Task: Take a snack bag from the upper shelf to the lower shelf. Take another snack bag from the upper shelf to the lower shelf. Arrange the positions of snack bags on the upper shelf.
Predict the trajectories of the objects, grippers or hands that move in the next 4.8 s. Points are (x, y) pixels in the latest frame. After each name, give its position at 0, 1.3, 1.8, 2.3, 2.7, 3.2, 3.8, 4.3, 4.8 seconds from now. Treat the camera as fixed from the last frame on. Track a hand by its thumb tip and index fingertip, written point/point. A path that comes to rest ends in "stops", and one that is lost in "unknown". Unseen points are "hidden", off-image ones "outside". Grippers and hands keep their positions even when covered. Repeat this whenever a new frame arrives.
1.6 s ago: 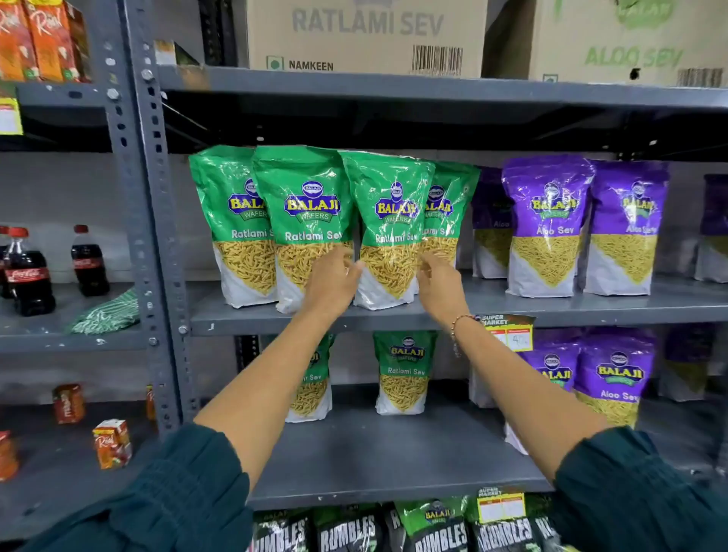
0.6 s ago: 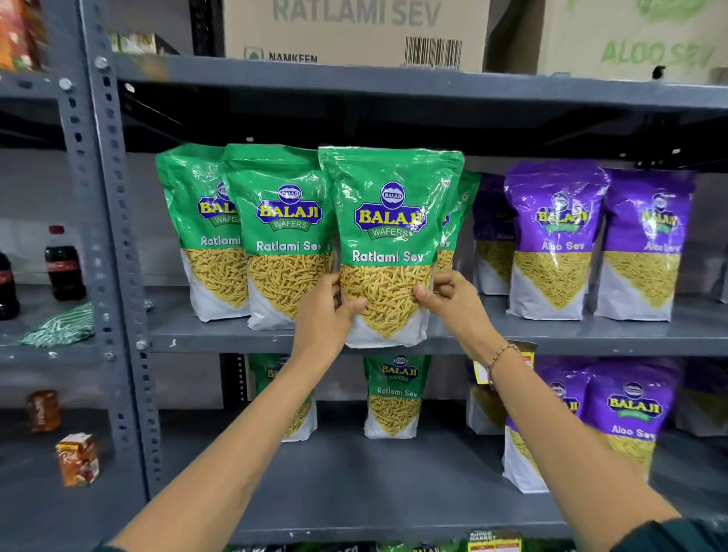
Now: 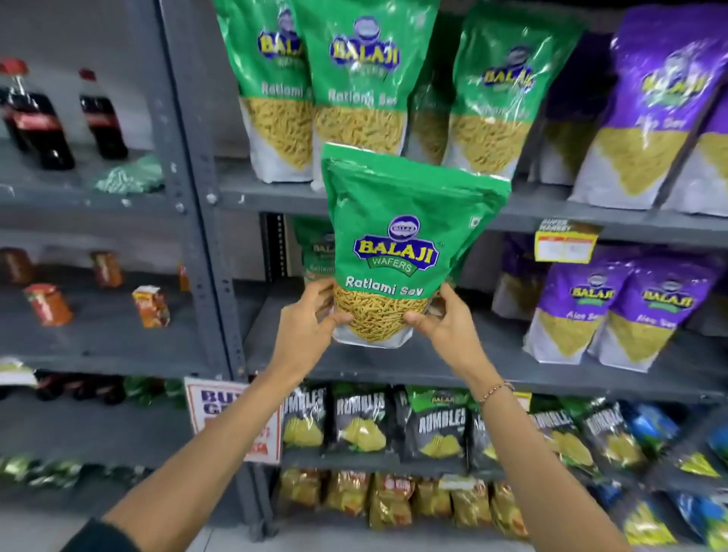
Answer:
green Balaji Ratlami Sev bag: (398, 248) (360, 290) stops
green Balaji Ratlami Sev bag: (362, 74) (362, 74) (364, 77) (384, 78) (431, 218) (455, 304) stops
green Balaji Ratlami Sev bag: (273, 74) (273, 74) (273, 74) (273, 74) (273, 74) (273, 74) (273, 74) (273, 74) (289, 72)
left hand: (349, 318)/(341, 281) (356, 268)/(358, 272) (345, 137)/(311, 129) (358, 152)/(339, 148) (391, 300)/(372, 271) (431, 344)/(421, 327) (435, 327)/(424, 318) (386, 227)/(391, 226) (286, 142)/(260, 137)
right hand: (405, 314)/(417, 287) (371, 312)/(368, 307) (391, 141)/(404, 131) (405, 161)/(412, 145) (430, 311)/(452, 272) (460, 353)/(477, 339) (463, 338)/(486, 328) (407, 240)/(407, 236) (308, 151)/(335, 129)

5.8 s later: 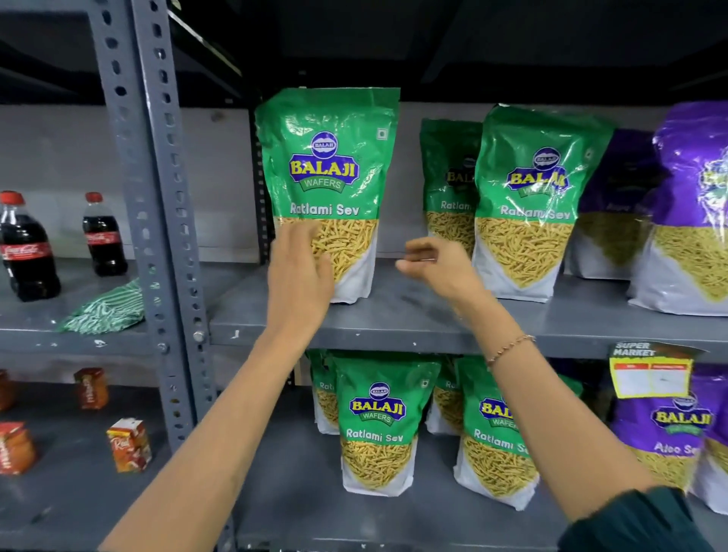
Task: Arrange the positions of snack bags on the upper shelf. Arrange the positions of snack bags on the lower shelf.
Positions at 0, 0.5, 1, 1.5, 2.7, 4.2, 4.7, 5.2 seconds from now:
green Balaji Ratlami Sev bag: (380, 421) (380, 421) (380, 421) (380, 421) (380, 421) (380, 407) (335, 407) (337, 409)
green Balaji Ratlami Sev bag: (532, 205) (531, 202) (491, 199) (492, 200) (483, 293) stops
left hand: (324, 255)/(317, 225) (507, 257)/(451, 245) (468, 273)/(442, 264) (463, 271)/(443, 259) (326, 276)/(304, 261) (362, 480)/(350, 446) (317, 484)/(311, 451) (346, 483)/(352, 484)
right hand: (396, 265)/(406, 246) (550, 278)/(559, 269) (509, 281)/(519, 265) (510, 282)/(521, 265) (342, 279)/(361, 263) (389, 481)/(406, 465) (354, 484)/(367, 462) (434, 493)/(437, 497)

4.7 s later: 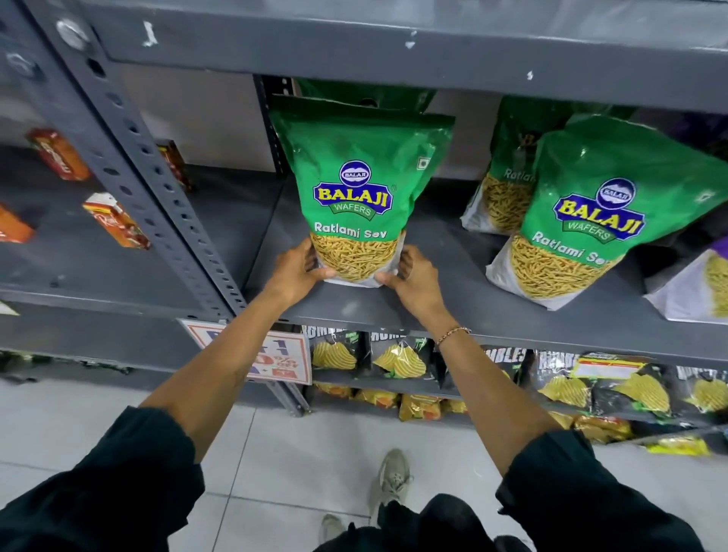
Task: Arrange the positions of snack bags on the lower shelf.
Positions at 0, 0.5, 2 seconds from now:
left hand: (335, 276)/(327, 243) (369, 282)/(374, 281) (510, 293)/(484, 262)
right hand: (376, 278)/(392, 258) (467, 294)/(468, 297) (536, 298)/(546, 267)

